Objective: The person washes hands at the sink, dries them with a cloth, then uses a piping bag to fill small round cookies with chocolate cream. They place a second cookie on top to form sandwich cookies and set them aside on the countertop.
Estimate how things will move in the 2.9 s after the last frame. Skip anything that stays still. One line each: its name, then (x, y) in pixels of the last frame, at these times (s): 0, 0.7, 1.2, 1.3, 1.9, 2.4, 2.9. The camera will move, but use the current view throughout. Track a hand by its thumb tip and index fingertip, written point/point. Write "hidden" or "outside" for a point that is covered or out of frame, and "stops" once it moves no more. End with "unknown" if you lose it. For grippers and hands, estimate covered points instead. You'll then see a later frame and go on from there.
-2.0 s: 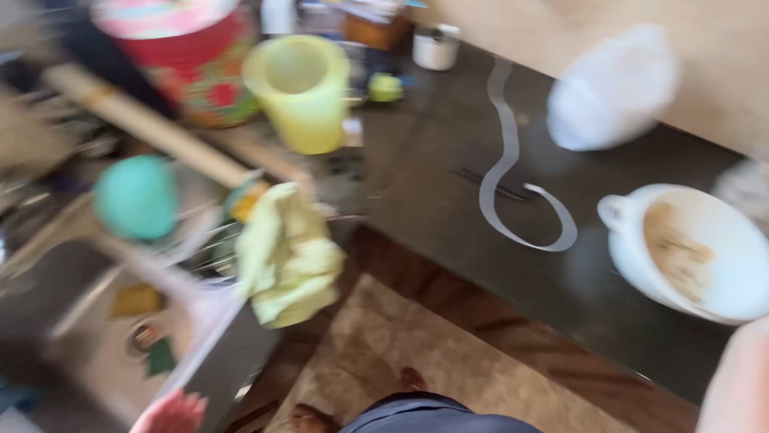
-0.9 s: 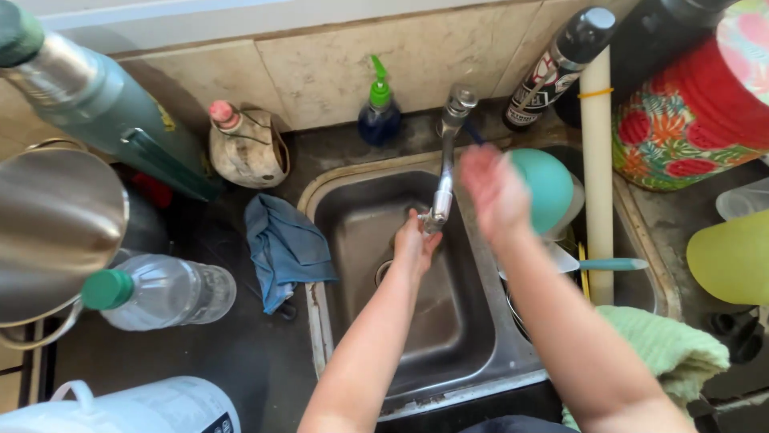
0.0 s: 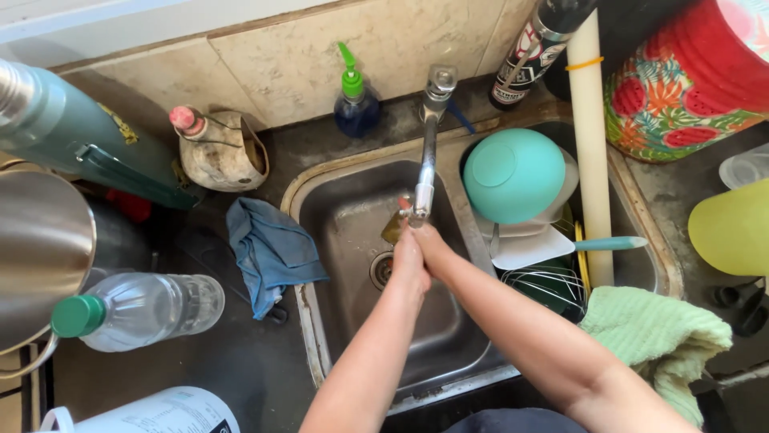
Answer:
light green cloth: (655, 340) (655, 340) (655, 340) (655, 340) (655, 340) (646, 392) outside
left hand: (402, 219)/(413, 210) (399, 226)/(399, 220) (400, 298)/(400, 291) (395, 313)/(392, 310) (401, 331)/(395, 325) (582, 373)/(580, 336) outside
right hand: (389, 218)/(392, 219) (400, 232)/(402, 233) (432, 223)/(433, 217) (446, 163)/(444, 152) (514, 308)/(509, 289) (681, 421)/outside outside

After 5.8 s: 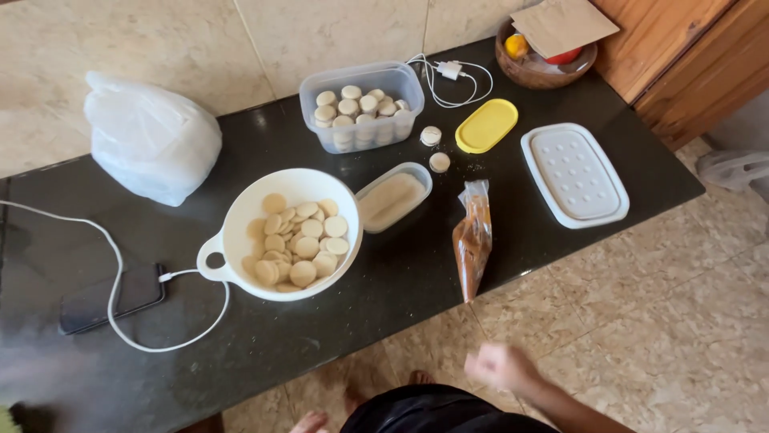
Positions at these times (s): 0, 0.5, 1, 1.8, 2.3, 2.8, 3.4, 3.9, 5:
piping bag of brown cream: (472, 244) (461, 241) (467, 202) (499, 202) (524, 223) (527, 213) (540, 231) (552, 233) (599, 216)
small round cookie: hidden hidden hidden hidden (268, 206) (410, 229) (422, 234) (430, 239) (429, 237)
left hand: (323, 431)/(328, 415) (432, 293)/(413, 245) (455, 225)/(462, 196) (264, 218)/(266, 224) (269, 257)/(276, 217) (413, 246)/(405, 206) (425, 250)/(418, 212) (433, 253)/(427, 216) (435, 251)/(421, 230)
right hand: (467, 362)/(490, 372) (450, 213)/(455, 210) (466, 210)/(440, 140) (521, 159)/(499, 194) (557, 174)/(529, 204) (567, 146)/(531, 190) (581, 161)/(555, 214) (599, 159)/(569, 215) (650, 174)/(636, 191)

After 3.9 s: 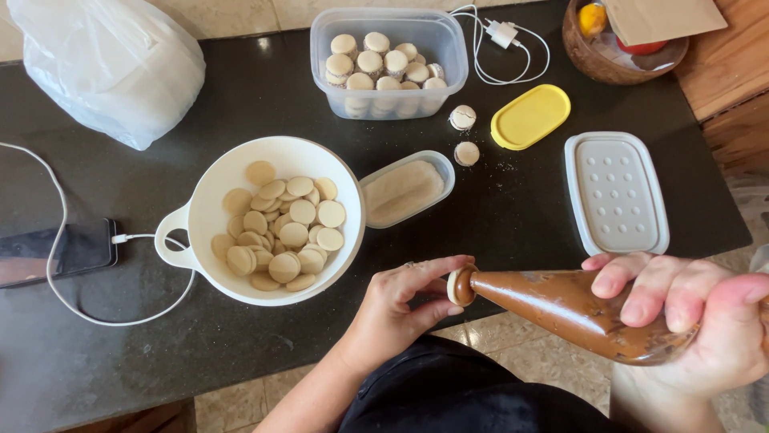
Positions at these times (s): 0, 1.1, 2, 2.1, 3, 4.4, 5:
piping bag of brown cream: (619, 315) (672, 295) (610, 275) (607, 275) (602, 281) (594, 309) (598, 312)
small round cookie: (461, 286) (448, 252) (433, 251) stops
small round cookie: hidden hidden hidden hidden (323, 202) (451, 284) (457, 276)
left hand: (464, 308)/(467, 262) (453, 272)/(441, 245) (303, 196)/(306, 180) (294, 196)/(298, 179) (332, 215)/(323, 196) (443, 311)/(453, 264) (455, 301)/(458, 256)
right hand: (757, 280)/(675, 333) outside/(760, 305) (659, 279)/(649, 268) (649, 280)/(646, 267) (670, 278)/(654, 282) (733, 259)/(663, 320) (743, 250)/(674, 321)

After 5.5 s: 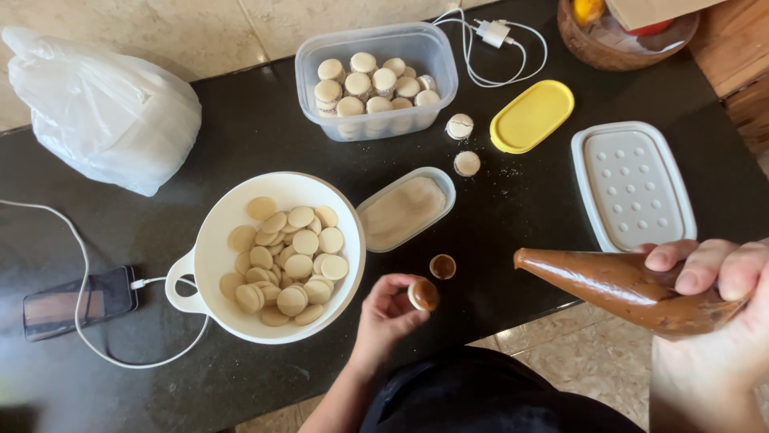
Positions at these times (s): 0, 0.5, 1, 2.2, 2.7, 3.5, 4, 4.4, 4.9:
piping bag of brown cream: (655, 293) (642, 288) (619, 273) (613, 300) (597, 318) (609, 317) (630, 336) (673, 313) (729, 282)
small round cookie: (423, 295) (411, 280) stops
small round cookie: hidden hidden hidden (308, 242) (434, 298) (451, 303) (466, 298) (506, 299) (533, 233)
left hand: (427, 315)/(416, 286) (416, 288)/(403, 277) (301, 274)/(307, 263) (286, 262)/(290, 267) (433, 328)/(430, 277) (451, 330)/(451, 279) (468, 325)/(462, 275) (499, 328)/(500, 279) (538, 257)/(515, 228)
right hand: (768, 252)/(730, 293) (738, 254)/(706, 284) (665, 276)/(664, 264) (685, 287)/(671, 309) (715, 262)/(646, 319) (728, 255)/(670, 320) (763, 275)/(699, 346) outside/(741, 314) outside

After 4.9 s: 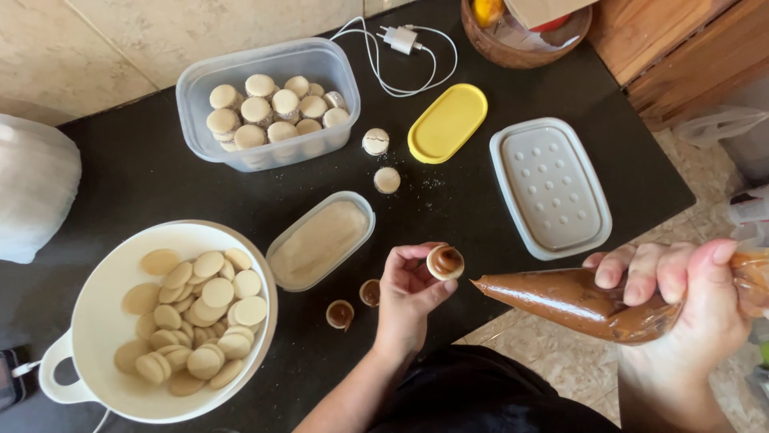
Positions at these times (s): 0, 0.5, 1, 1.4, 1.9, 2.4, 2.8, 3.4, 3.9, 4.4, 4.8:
piping bag of brown cream: (619, 304) (635, 249) (546, 278) (435, 311) (439, 293) (432, 318) (437, 322) (462, 310) (473, 310) (479, 315) (471, 332)
small round cookie: (445, 261) (444, 241) (435, 247) stops
left hand: (454, 284)/(430, 255) (445, 254)/(436, 236) (478, 354)/(453, 228) (427, 418)/(385, 274) outside (190, 351)/(188, 357) (223, 331)/(235, 347) (223, 342)/(224, 337) (208, 315)/(205, 306) (214, 313)/(215, 301) (247, 329)/(236, 290)
right hand: (728, 245)/(671, 299) (729, 189)/(680, 240) (555, 244)/(546, 282) (422, 291)/(409, 263) (468, 247)/(443, 272) (479, 271)/(448, 300) (481, 275)/(454, 306) (507, 261)/(478, 290) (519, 261)/(490, 288) (527, 264)/(494, 294) (549, 282)/(495, 317)

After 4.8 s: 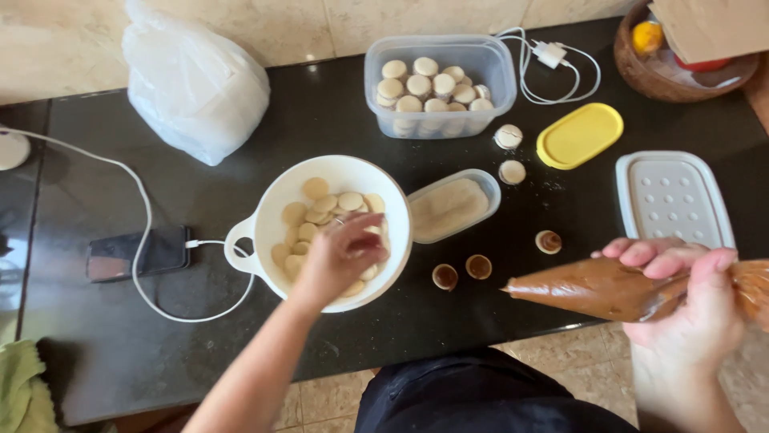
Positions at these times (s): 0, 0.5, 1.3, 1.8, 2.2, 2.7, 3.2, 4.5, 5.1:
piping bag of brown cream: (625, 289) (638, 290) (663, 291) (674, 299) outside outside (711, 272) (626, 285) (664, 291)
small round cookie: (377, 236) (489, 276) (509, 279) (519, 257) (534, 251) (526, 231) stops
small round cookie: hidden hidden hidden hidden hidden hidden hidden (486, 268) (508, 276)
left hand: (385, 254)/(385, 219) (483, 297)/(485, 250) (500, 305)/(506, 257) (513, 286)/(509, 244) (526, 269)/(526, 228) (502, 241)/(518, 209) (348, 210)/(358, 203) (480, 286)/(491, 242) (500, 295)/(512, 249)
right hand: (730, 252)/(656, 278) (740, 269)/(655, 289) outside/(704, 298) outside/(708, 311) outside outside outside (725, 264)/(651, 292) outside/(699, 302)

